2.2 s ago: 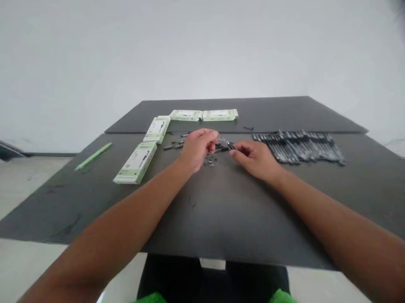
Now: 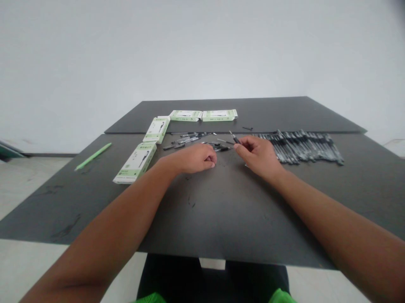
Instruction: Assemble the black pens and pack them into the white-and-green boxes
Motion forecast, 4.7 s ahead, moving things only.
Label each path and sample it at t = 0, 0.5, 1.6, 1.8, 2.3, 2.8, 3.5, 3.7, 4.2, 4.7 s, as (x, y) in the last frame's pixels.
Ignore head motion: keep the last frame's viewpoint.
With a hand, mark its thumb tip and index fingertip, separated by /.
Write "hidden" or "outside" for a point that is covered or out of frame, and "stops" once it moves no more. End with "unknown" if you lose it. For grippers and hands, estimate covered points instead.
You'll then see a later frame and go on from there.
black gel pen: (237, 141) (233, 144) (229, 147) (229, 148) stops
small silver pen tip: (213, 163) (216, 138) (220, 145) (221, 145) (222, 147) stops
left hand: (212, 165)/(214, 167) (215, 138)/(217, 137) (221, 144)/(223, 142) (222, 146)/(223, 144) (223, 150)/(222, 146) stops
right hand: (236, 145)/(238, 151) (234, 149)/(234, 154) (231, 153)/(232, 158) (231, 153)/(230, 159) (230, 155)/(229, 158) (230, 157)/(232, 155) (230, 153)/(232, 160) (230, 155)/(230, 157) stops

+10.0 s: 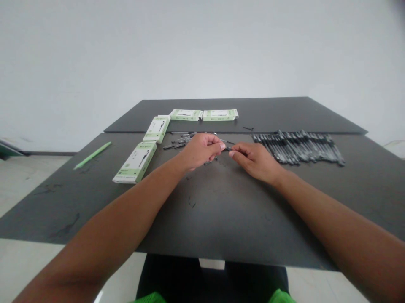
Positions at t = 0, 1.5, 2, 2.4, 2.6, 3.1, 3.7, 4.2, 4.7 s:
black gel pen: (230, 149) (239, 139) (233, 146) stops
small silver pen tip: (224, 147) (232, 133) (226, 141) hidden hidden hidden hidden hidden hidden
clear pen cap with black clip: hidden (219, 153) (213, 134) (220, 142) (221, 142) (224, 145) stops
left hand: (225, 147)/(222, 151) (217, 159)/(219, 162) (213, 133)/(215, 132) (221, 135)/(217, 139) (222, 136)/(217, 140) (225, 138)/(220, 143) (226, 141)/(221, 144) stops
right hand: (230, 153)/(236, 161) (239, 142)/(241, 149) (233, 149)/(236, 156) (232, 152)/(236, 159) (232, 153)/(235, 159) (233, 153)/(234, 157) stops

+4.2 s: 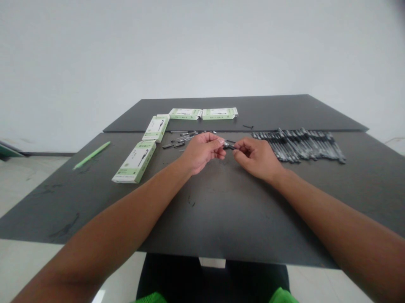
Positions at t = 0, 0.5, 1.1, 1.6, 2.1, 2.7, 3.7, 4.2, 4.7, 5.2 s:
black gel pen: (233, 147) (233, 147) (233, 146) (264, 119) (258, 137) (255, 141) hidden hidden hidden hidden
clear pen cap with black clip: (227, 145) (227, 145) (227, 143) (259, 108) (254, 126) (252, 133) hidden hidden hidden hidden
left hand: (227, 140)/(221, 143) (228, 140)/(221, 143) (229, 139)/(222, 143) (222, 146)/(221, 146) (220, 148)/(221, 150) (221, 149)/(222, 151) (219, 149)/(220, 150) (202, 138)/(208, 136) (192, 134)/(199, 133) (205, 149)/(208, 148)
right hand: (235, 153)/(236, 155) (235, 153)/(236, 154) (235, 152)/(236, 154) (265, 124)/(264, 128) (256, 134)/(258, 134) (255, 142)/(255, 143) (249, 141)/(246, 139) (239, 152)/(230, 148) (235, 155)/(225, 149) (237, 153)/(225, 145)

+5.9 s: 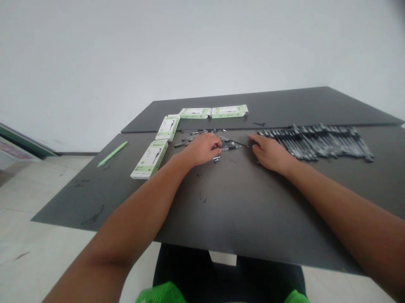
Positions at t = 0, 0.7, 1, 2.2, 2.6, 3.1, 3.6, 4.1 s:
clear pen barrel with black grip: hidden hidden hidden hidden hidden (205, 138) (205, 135) (235, 138)
bunch of loose pen barrels: (202, 131) (202, 131) (202, 131) (202, 131) (206, 133) (211, 140) (214, 140) hidden
left hand: (220, 151)/(220, 150) (222, 151)/(221, 154) (222, 150)/(220, 152) (199, 139)/(201, 138) (196, 137)/(201, 133) (200, 141)/(204, 139) (202, 139)/(204, 139) (232, 143)/(232, 140)
right hand: (253, 146)/(245, 138) (254, 144)/(245, 137) (253, 145)/(244, 137) (254, 145)/(244, 139) (253, 145)/(244, 138) (253, 145)/(244, 139) (253, 145)/(244, 139) (244, 140)/(238, 142)

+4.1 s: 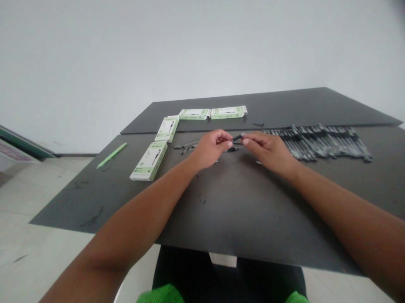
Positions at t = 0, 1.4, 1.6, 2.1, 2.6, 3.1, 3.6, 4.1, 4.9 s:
clear pen barrel with black grip: (234, 139) (260, 142) (259, 135) (259, 140) (293, 122) (263, 135) (247, 141) (246, 145) (245, 146)
thin black ink refill: hidden (235, 144) (235, 144) (238, 145) (260, 133) (243, 144) (219, 127) (220, 130) (221, 131)
left hand: (232, 144)/(232, 141) (227, 151)/(226, 154) (227, 149)/(226, 152) (226, 148)/(226, 150) (220, 150)/(220, 153) (239, 150)/(237, 152) (226, 130)/(224, 138) (224, 128)/(224, 133) (227, 130)/(225, 135)
right hand: (244, 141)/(238, 143) (256, 127)/(256, 129) (248, 136)/(250, 137) (245, 145)/(246, 146) (274, 125)/(281, 129) (249, 139)/(253, 136) (244, 145)/(242, 148) (243, 147)/(241, 150) (242, 149)/(243, 152)

